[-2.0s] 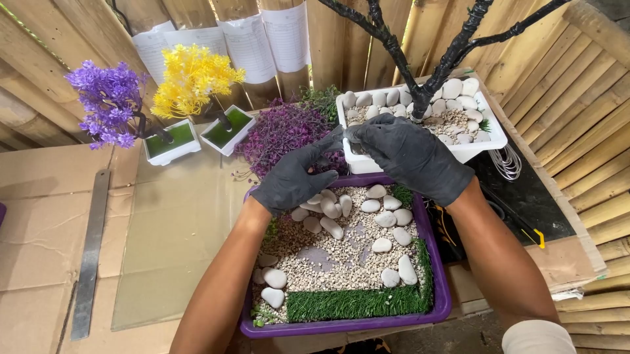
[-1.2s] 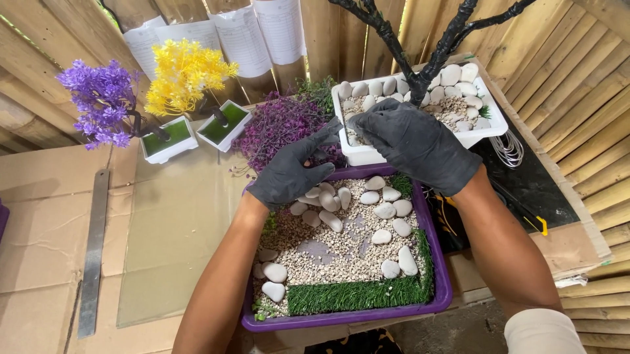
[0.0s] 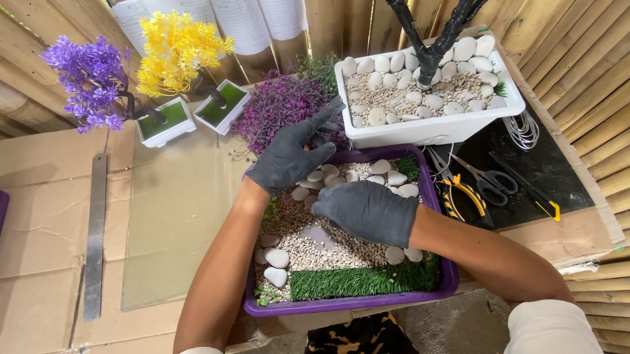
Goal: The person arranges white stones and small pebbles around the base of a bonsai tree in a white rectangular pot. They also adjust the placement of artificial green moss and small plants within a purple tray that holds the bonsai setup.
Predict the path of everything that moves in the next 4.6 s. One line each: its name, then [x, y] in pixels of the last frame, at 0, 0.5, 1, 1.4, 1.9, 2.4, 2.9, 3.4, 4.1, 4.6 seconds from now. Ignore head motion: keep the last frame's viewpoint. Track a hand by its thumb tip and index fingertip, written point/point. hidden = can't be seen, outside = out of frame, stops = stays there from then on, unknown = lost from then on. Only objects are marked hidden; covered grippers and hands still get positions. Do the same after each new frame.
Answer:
pinch of small beige pebbles: hidden [318, 240] [343, 197] [389, 98] [361, 109] [361, 119] stops
left hand: [339, 143]/[339, 101] [337, 149]/[338, 106] [335, 149]/[339, 107] [342, 143]/[342, 103] [346, 148]/[346, 109] [349, 150]/[349, 111] [341, 151]/[340, 110] [351, 147]/[345, 103] [350, 148]/[346, 101] [344, 148]/[342, 106]
right hand: [327, 210]/[328, 212] [332, 234]/[331, 227] [340, 199]/[335, 198] [381, 110]/[382, 93] [363, 113]/[362, 103] [379, 118]/[365, 122] [384, 111]/[366, 110] [373, 113]/[359, 107] [377, 116]/[361, 112] [378, 115]/[364, 112]

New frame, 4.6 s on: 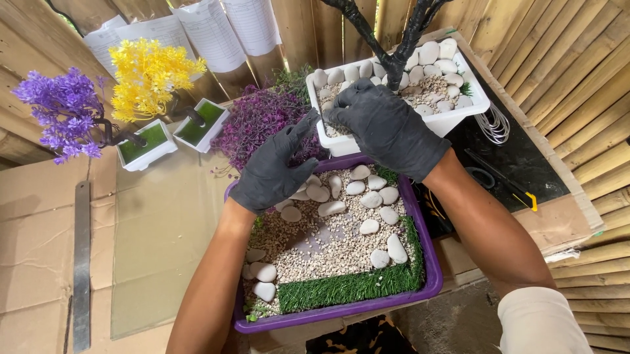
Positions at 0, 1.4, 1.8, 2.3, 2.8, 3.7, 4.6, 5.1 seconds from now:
right hand: [352, 123]/[338, 121] [351, 116]/[335, 113] [348, 121]/[335, 113] [342, 117]/[325, 106] [341, 120]/[320, 104] [311, 121]/[320, 99] [358, 116]/[353, 117] [360, 122]/[344, 127]

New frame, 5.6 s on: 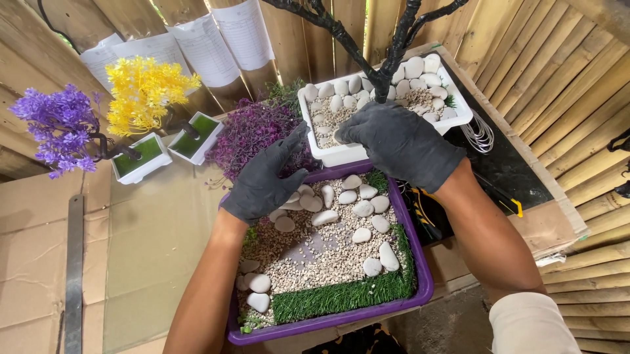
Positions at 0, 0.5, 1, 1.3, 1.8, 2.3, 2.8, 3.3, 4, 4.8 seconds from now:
left hand: [310, 172]/[305, 125] [311, 170]/[306, 126] [312, 173]/[309, 126] [313, 172]/[309, 124] [309, 168]/[303, 124] [366, 161]/[356, 99] [357, 156]/[351, 97] [381, 159]/[368, 101] [384, 157]/[377, 100] [291, 285]/[292, 255]
right hand: [363, 137]/[347, 140] [380, 136]/[362, 138] [356, 131]/[342, 124] [353, 129]/[340, 121] [354, 131]/[344, 116] [390, 95]/[370, 85] [456, 63]/[435, 51] [459, 62]/[450, 52] [424, 50]/[418, 47] [317, 208]/[324, 212]

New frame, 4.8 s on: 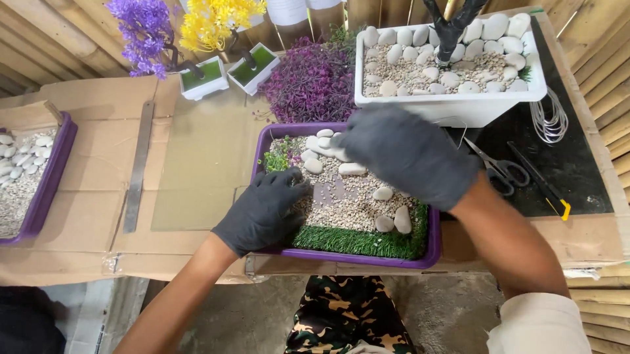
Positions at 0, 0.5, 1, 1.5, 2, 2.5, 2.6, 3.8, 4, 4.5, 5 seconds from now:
artificial grass strip: [352, 243] [352, 243] [352, 243] [352, 243] [352, 243] [352, 243] [352, 243] [352, 243] [352, 243] [329, 238] [324, 244]
pinch of small beige pebbles: hidden hidden [288, 209] [313, 211] [322, 203] [343, 184] [348, 175] hidden hidden hidden hidden
pinch of small beige pebbles: hidden hidden hidden hidden hidden hidden hidden hidden hidden [336, 216] [348, 189]
left hand: [304, 216]/[312, 191] [288, 219]/[293, 200] [281, 212]/[280, 191] [277, 217]/[287, 188] [282, 217]/[293, 191] [280, 210]/[285, 186] [278, 209]/[285, 187] [274, 209]/[279, 193] [270, 207]/[278, 194] stops
right hand: [341, 147]/[347, 154] [312, 216]/[299, 209] [316, 218]/[276, 229] [319, 212]/[315, 207] [328, 210]/[336, 207] [347, 192]/[341, 198] [353, 185]/[350, 186] [342, 177]/[332, 155] [341, 228]/[326, 209] [348, 223]/[333, 208] [349, 206]/[345, 199]

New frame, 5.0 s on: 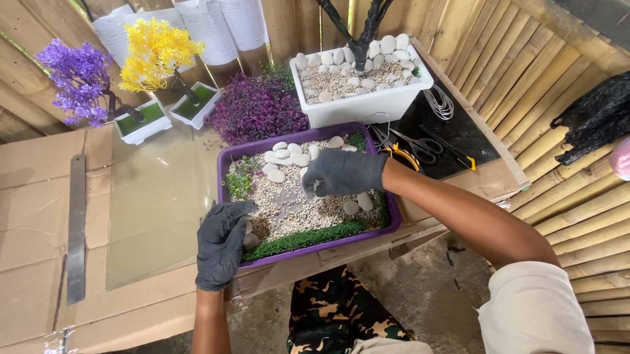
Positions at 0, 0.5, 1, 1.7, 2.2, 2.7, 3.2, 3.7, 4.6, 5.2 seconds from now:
pinch of small beige pebbles: [312, 188] [337, 155] [388, 50] hidden hidden hidden hidden hidden hidden hidden
pinch of small beige pebbles: hidden hidden hidden hidden [308, 212] [319, 184] [331, 174] [405, 57] hidden hidden
left hand: [247, 216]/[254, 206] [240, 216]/[251, 205] [242, 216]/[251, 204] [262, 223]/[263, 208] [261, 221]/[264, 208] [262, 221]/[260, 208] [257, 219]/[259, 207] [257, 223]/[258, 208] [267, 219]/[266, 203] [327, 126]/[322, 82]
right hand: [317, 203]/[311, 198] [337, 159]/[336, 165] [379, 44]/[381, 30] [338, 213]/[312, 216] [323, 201]/[309, 215] [316, 185]/[310, 183] [329, 180]/[323, 174] [403, 62]/[401, 51] [326, 172]/[330, 173] [311, 146]/[322, 145]

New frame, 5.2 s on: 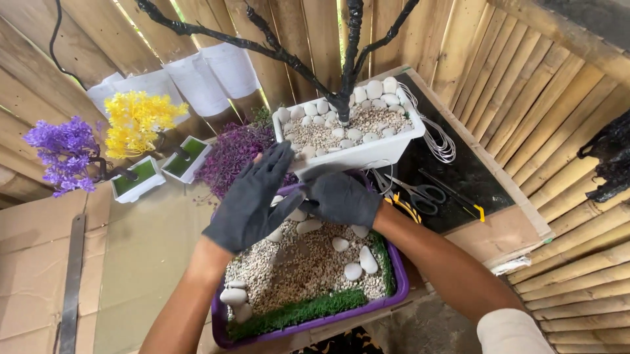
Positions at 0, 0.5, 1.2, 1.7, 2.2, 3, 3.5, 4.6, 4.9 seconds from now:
pinch of small beige pebbles: hidden hidden hidden hidden hidden hidden [309, 282] [323, 239] [342, 238]
left hand: [305, 196]/[297, 150] [336, 147]/[329, 111] [339, 162]/[332, 110] [354, 156]/[340, 104] [350, 150]/[335, 109] [327, 162]/[331, 126] [329, 161]/[324, 127] [326, 161]/[318, 125] [328, 161]/[318, 126]
right hand: [299, 206]/[312, 202] [304, 203]/[301, 187] [301, 202]/[300, 188] [304, 207]/[300, 191] [305, 209]/[300, 192] [302, 257]/[289, 239] [330, 308]/[299, 278] [318, 247]/[311, 242] [341, 248]/[334, 242]

